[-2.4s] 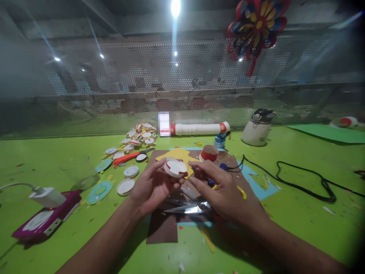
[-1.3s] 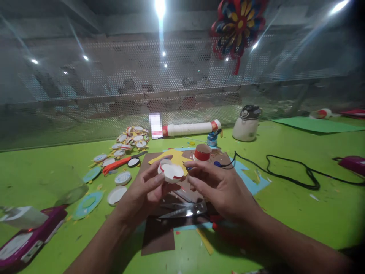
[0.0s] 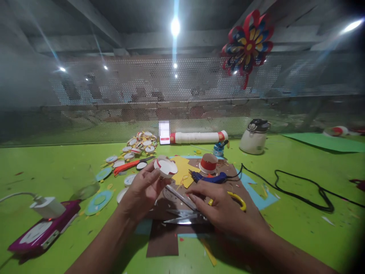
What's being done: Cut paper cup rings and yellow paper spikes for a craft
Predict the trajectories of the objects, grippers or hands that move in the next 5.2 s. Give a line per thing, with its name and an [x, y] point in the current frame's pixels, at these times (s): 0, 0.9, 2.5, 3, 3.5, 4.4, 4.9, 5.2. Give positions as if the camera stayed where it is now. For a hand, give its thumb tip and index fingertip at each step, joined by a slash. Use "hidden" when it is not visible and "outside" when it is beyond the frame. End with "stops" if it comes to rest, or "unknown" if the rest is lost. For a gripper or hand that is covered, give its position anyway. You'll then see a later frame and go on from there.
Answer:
red and white cut paper cup base: [166, 167] [167, 169] hidden hidden [165, 172] [194, 189] [194, 193] [193, 194]
right hand: [192, 196]/[186, 198] [191, 199]/[184, 202] [150, 218]/[156, 189] [135, 205]/[145, 178] [146, 220]/[152, 216] [194, 196]/[193, 174] [194, 201]/[194, 177] [193, 207]/[191, 181]

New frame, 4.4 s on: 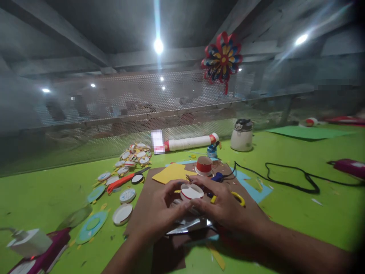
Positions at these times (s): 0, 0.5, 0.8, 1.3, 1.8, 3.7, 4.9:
red and white cut paper cup base: [192, 193] [192, 196] [191, 199] [162, 180] [155, 178] [158, 179] [159, 177]
left hand: [192, 203]/[189, 184] [195, 201]/[193, 185] [192, 210]/[194, 192] [164, 185]/[160, 168] [158, 183]/[154, 169] [160, 176]/[153, 166] [162, 175]/[153, 164]
right hand: [192, 200]/[189, 178] [193, 205]/[190, 181] [193, 212]/[187, 185] [196, 188]/[192, 179] [195, 199]/[192, 200] unknown

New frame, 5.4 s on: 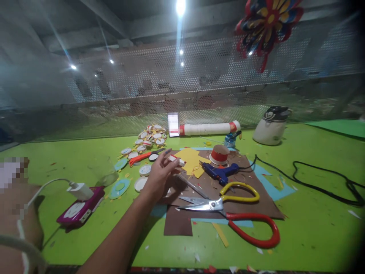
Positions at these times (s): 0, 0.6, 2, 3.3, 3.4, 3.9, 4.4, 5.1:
red and white cut paper cup base: [177, 161] [176, 158] [187, 167] [187, 168] [188, 168] [188, 171] [190, 166] [162, 156]
left hand: [181, 160]/[173, 148] [178, 158]/[176, 154] [183, 167]/[185, 152] [191, 173]/[185, 156] [193, 176]/[187, 158] [194, 176]/[191, 160] [194, 175]/[187, 151] [158, 151]/[158, 150]

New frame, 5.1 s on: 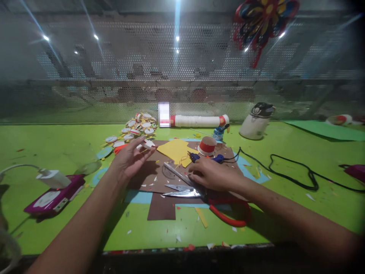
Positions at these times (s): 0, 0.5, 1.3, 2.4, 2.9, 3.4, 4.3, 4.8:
red and white cut paper cup base: [148, 145] [143, 154] [120, 168] [128, 173] [127, 172] stops
small white paper cup bottom: [132, 159] [132, 159] [132, 159] [128, 157] [198, 106] hidden hidden hidden
left hand: [145, 139]/[144, 138] [142, 140]/[143, 139] [126, 162]/[126, 162] [129, 165]/[129, 167] unknown
right hand: [189, 176]/[191, 176] [197, 179]/[199, 183] [199, 178]/[195, 179] [131, 160]/[129, 155] [198, 112]/[197, 107] [234, 98]/[235, 96] [212, 165]/[207, 165] [187, 166]/[187, 162]

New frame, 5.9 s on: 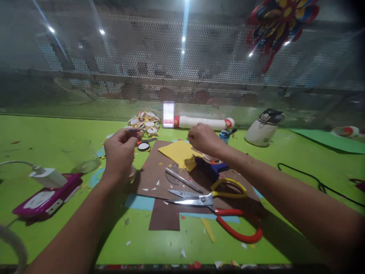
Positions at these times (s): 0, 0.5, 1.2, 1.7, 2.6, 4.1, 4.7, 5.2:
yellow paper sheet: [178, 152] [177, 153] [173, 131] [183, 149] [199, 153] [193, 186] [191, 195] [185, 190]
left hand: [137, 139]/[141, 131] [148, 142]/[150, 137] [150, 136]/[149, 134] unknown
right hand: [187, 140]/[189, 136] [177, 141]/[178, 139] [178, 116]/[177, 116] [198, 123]/[195, 123] [210, 146]/[206, 144] [234, 141]/[214, 151] [203, 162]/[199, 159] [202, 168]/[197, 162]

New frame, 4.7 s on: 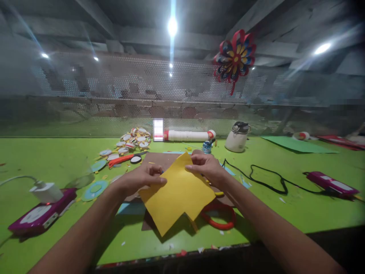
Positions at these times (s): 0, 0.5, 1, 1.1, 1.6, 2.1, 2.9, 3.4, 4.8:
yellow paper sheet: [177, 193] [172, 189] [172, 189] [172, 191] [175, 196] [177, 206] [171, 198] [177, 202] [183, 199]
left hand: [169, 182]/[169, 179] [164, 174]/[164, 173] [161, 174]/[158, 170] [163, 175]/[160, 171] [164, 178]/[161, 176] [176, 177]/[183, 180] [176, 177]/[175, 185] unknown
right hand: [186, 165]/[183, 164] [185, 170]/[181, 166] [185, 169]/[182, 167] [185, 168]/[182, 167] [187, 166]/[184, 168] [183, 171]/[182, 177] [178, 175]/[178, 159] [183, 169]/[181, 165] [188, 167]/[186, 159]

